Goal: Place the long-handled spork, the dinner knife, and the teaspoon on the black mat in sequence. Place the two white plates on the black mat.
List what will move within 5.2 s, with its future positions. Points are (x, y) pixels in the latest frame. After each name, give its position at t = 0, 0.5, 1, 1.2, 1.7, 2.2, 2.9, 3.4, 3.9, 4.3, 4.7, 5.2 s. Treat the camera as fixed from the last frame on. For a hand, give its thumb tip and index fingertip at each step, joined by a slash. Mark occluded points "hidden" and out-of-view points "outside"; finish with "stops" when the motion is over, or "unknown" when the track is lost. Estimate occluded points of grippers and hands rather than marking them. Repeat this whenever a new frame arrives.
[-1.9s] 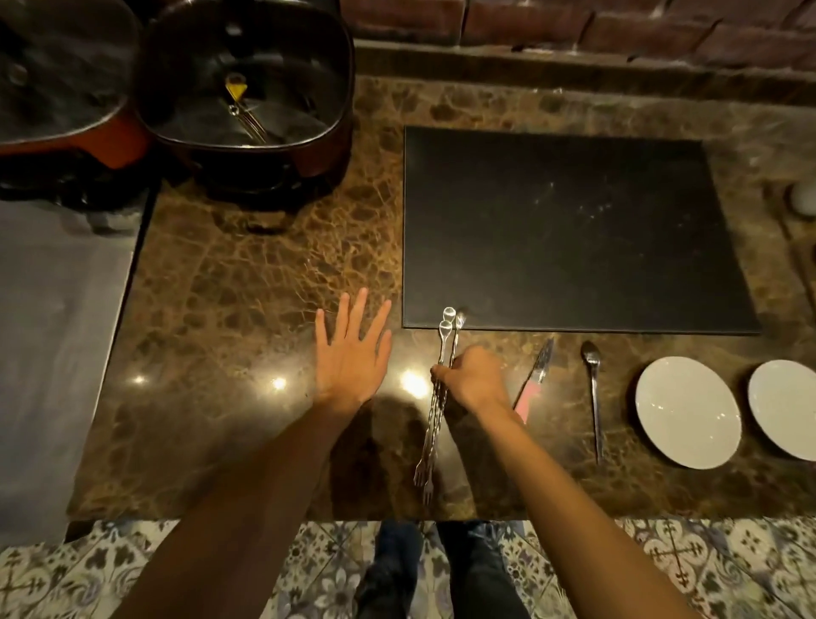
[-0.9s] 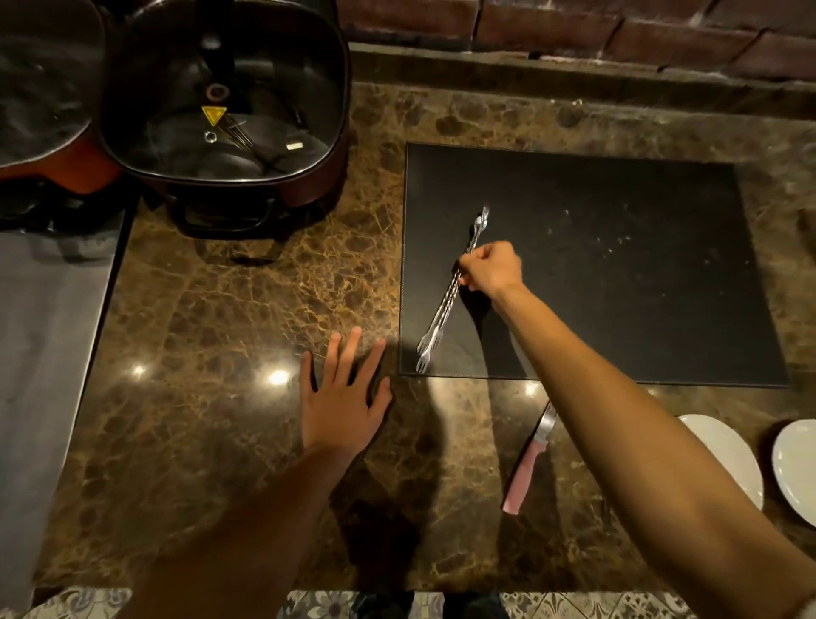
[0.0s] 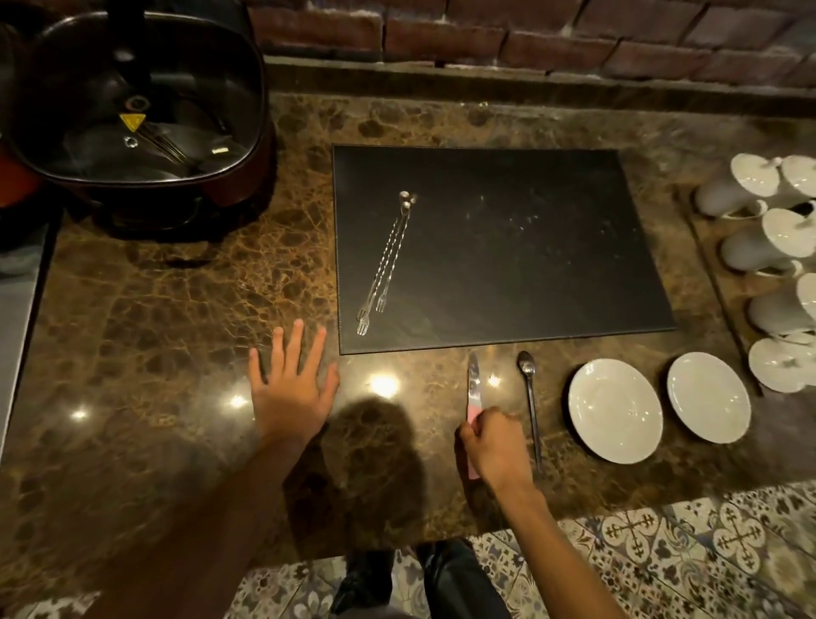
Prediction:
pink-handled knife: (474, 411) (483, 324) (453, 263) stops
metal teaspoon: (532, 408) (532, 408) (532, 408) (532, 408) (538, 417) (530, 395) (506, 255) stops
small white plate: (616, 410) (616, 410) (616, 410) (616, 410) (616, 410) (616, 410) (616, 410) (616, 410) (615, 411) (615, 404) (598, 277) (564, 203)
left hand: (326, 365)/(314, 331) (436, 419)/(427, 378) (451, 401)/(444, 363) (452, 400)/(443, 363) (457, 401)/(450, 364) (481, 399)/(474, 361) (475, 400)/(472, 363) (472, 399)/(470, 362) (476, 401)/(469, 364) (542, 402)/(517, 365) (565, 386)/(534, 353) (560, 383)/(531, 352)
right hand: (462, 423)/(472, 435) (476, 337)/(489, 351) (477, 283)/(486, 297) (509, 345)/(516, 352) (535, 407)/(538, 415) (522, 385)/(530, 397) (511, 241)/(511, 240) (535, 265)/(541, 266) (641, 384)/(636, 379) (640, 371)/(636, 376) (638, 291)/(630, 301) (590, 228)/(590, 233)

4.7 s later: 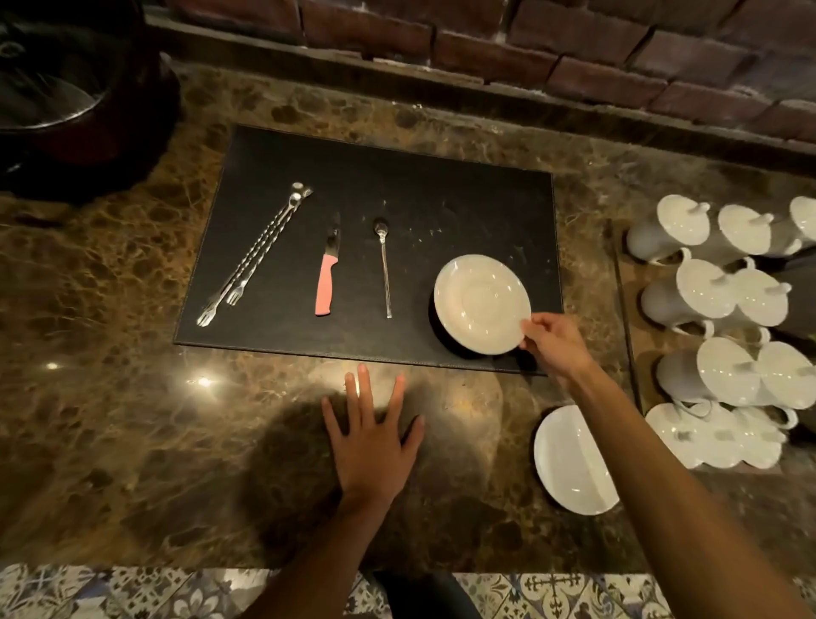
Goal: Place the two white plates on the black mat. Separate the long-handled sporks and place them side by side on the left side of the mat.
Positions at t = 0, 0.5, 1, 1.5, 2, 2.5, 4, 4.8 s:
small white plate: (482, 304) (467, 219) stops
small white plate: (579, 459) (579, 459) (579, 459) (564, 454) (481, 319) (473, 310) (464, 304) (464, 304)
left hand: (418, 417)/(396, 376) (415, 413)/(394, 374) (412, 417)/(394, 377) (416, 416)/(396, 375) (418, 414)/(395, 376) (414, 412)/(397, 373) (165, 251)/(171, 222) (168, 252)/(172, 219)
right hand: (523, 326)/(516, 336) (494, 251)/(490, 255) (590, 396)/(589, 388) (598, 423)/(587, 421) (520, 332)/(518, 332) (519, 320)/(530, 317) (278, 250)/(272, 253) (272, 215)/(265, 210)

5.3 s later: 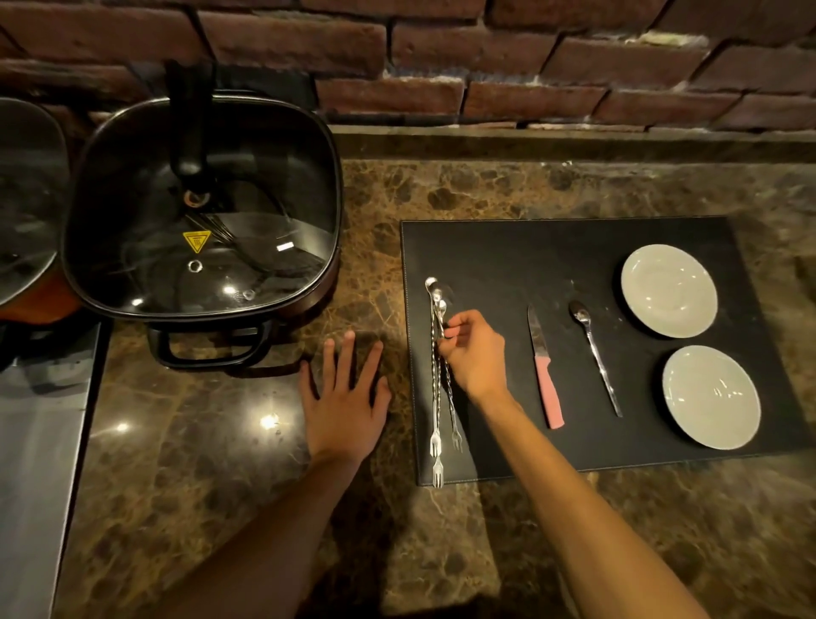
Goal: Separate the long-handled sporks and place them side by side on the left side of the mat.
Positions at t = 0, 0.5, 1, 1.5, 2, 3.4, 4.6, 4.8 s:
long twisted metal spork: (433, 366) (433, 366) (433, 366) (433, 366) (433, 366) (433, 366) (427, 391) (427, 392)
long twisted metal spork: (439, 389) (439, 389) (439, 389) (439, 389) (439, 391) (464, 387) stops
long twisted metal spork: (447, 370) (487, 368) (497, 371) (498, 381) stops
right hand: (453, 344)/(449, 329) (487, 343)/(490, 332) (489, 344)/(491, 337) (497, 353)/(493, 360) (441, 353)/(440, 355) (464, 353)/(461, 358) (432, 372)/(427, 370) (431, 370)/(426, 372)

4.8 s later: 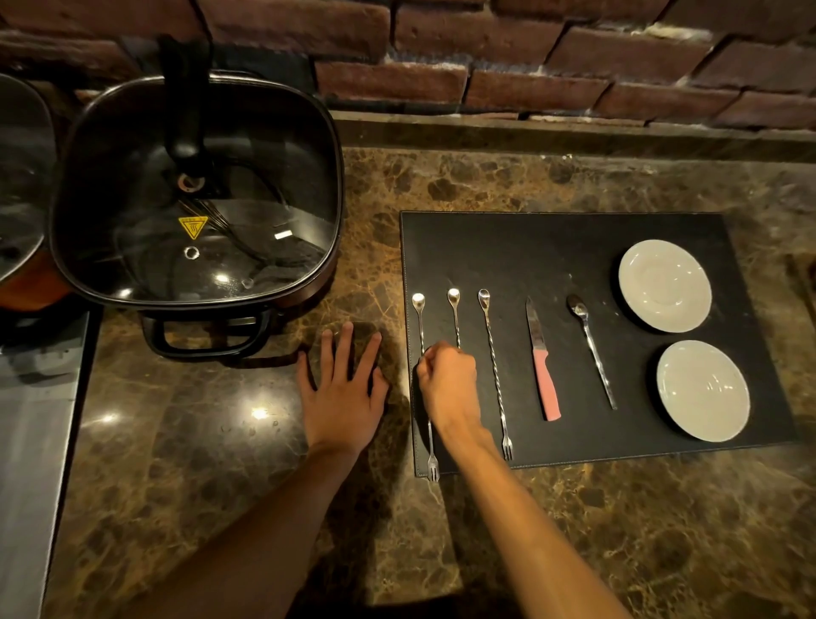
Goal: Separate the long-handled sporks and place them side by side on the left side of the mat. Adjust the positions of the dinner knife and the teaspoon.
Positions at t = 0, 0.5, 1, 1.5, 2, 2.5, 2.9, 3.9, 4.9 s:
right hand: (430, 362)/(425, 364) (431, 358)/(425, 364) (448, 348)/(442, 352) (514, 369)/(515, 373) (537, 366)/(553, 364) (538, 392)/(549, 387) (539, 384)/(548, 378) (556, 383)/(560, 377) (593, 344)/(599, 344)

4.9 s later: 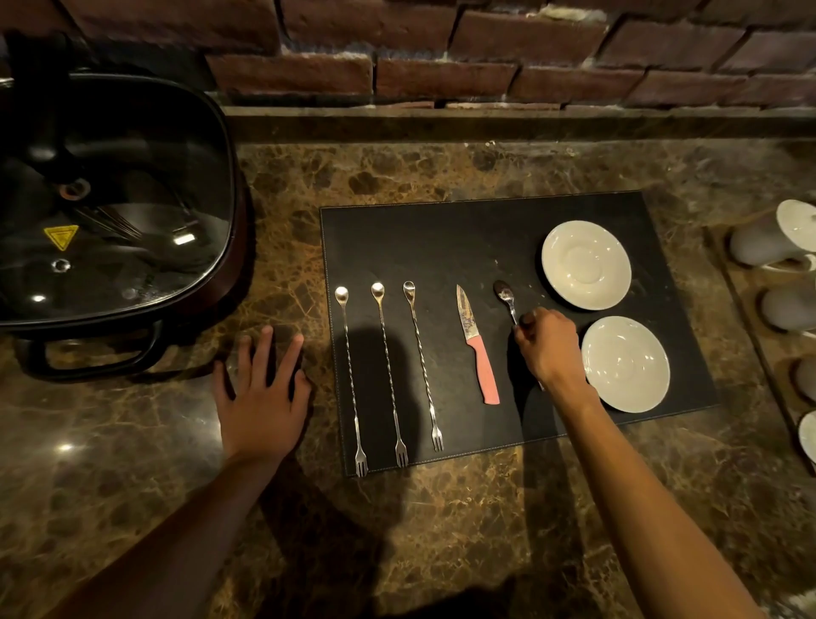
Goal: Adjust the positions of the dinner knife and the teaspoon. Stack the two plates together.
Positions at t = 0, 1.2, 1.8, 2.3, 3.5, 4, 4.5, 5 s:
metal teaspoon: (522, 333) (527, 335) (558, 356) stops
small white plate: (587, 264) (587, 264) (587, 264) (587, 264) (587, 264) (587, 264) (593, 270) (621, 317)
small white plate: (626, 364) (626, 364) (626, 364) (626, 364) (602, 273) (588, 264) (591, 265) (619, 311)
left hand: (292, 376)/(287, 339) (294, 376)/(289, 338) (326, 360)/(339, 351) (575, 393)/(570, 396) (561, 291)/(569, 282) (552, 270)/(537, 257) (559, 265)/(551, 268) (583, 320)/(584, 320)
right hand: (518, 328)/(526, 328) (527, 336)/(531, 335) (586, 334)/(590, 326) (698, 356)/(697, 354) (648, 278)/(649, 283) (628, 270)/(636, 273) (632, 265)/(627, 273) (660, 308)/(657, 321)

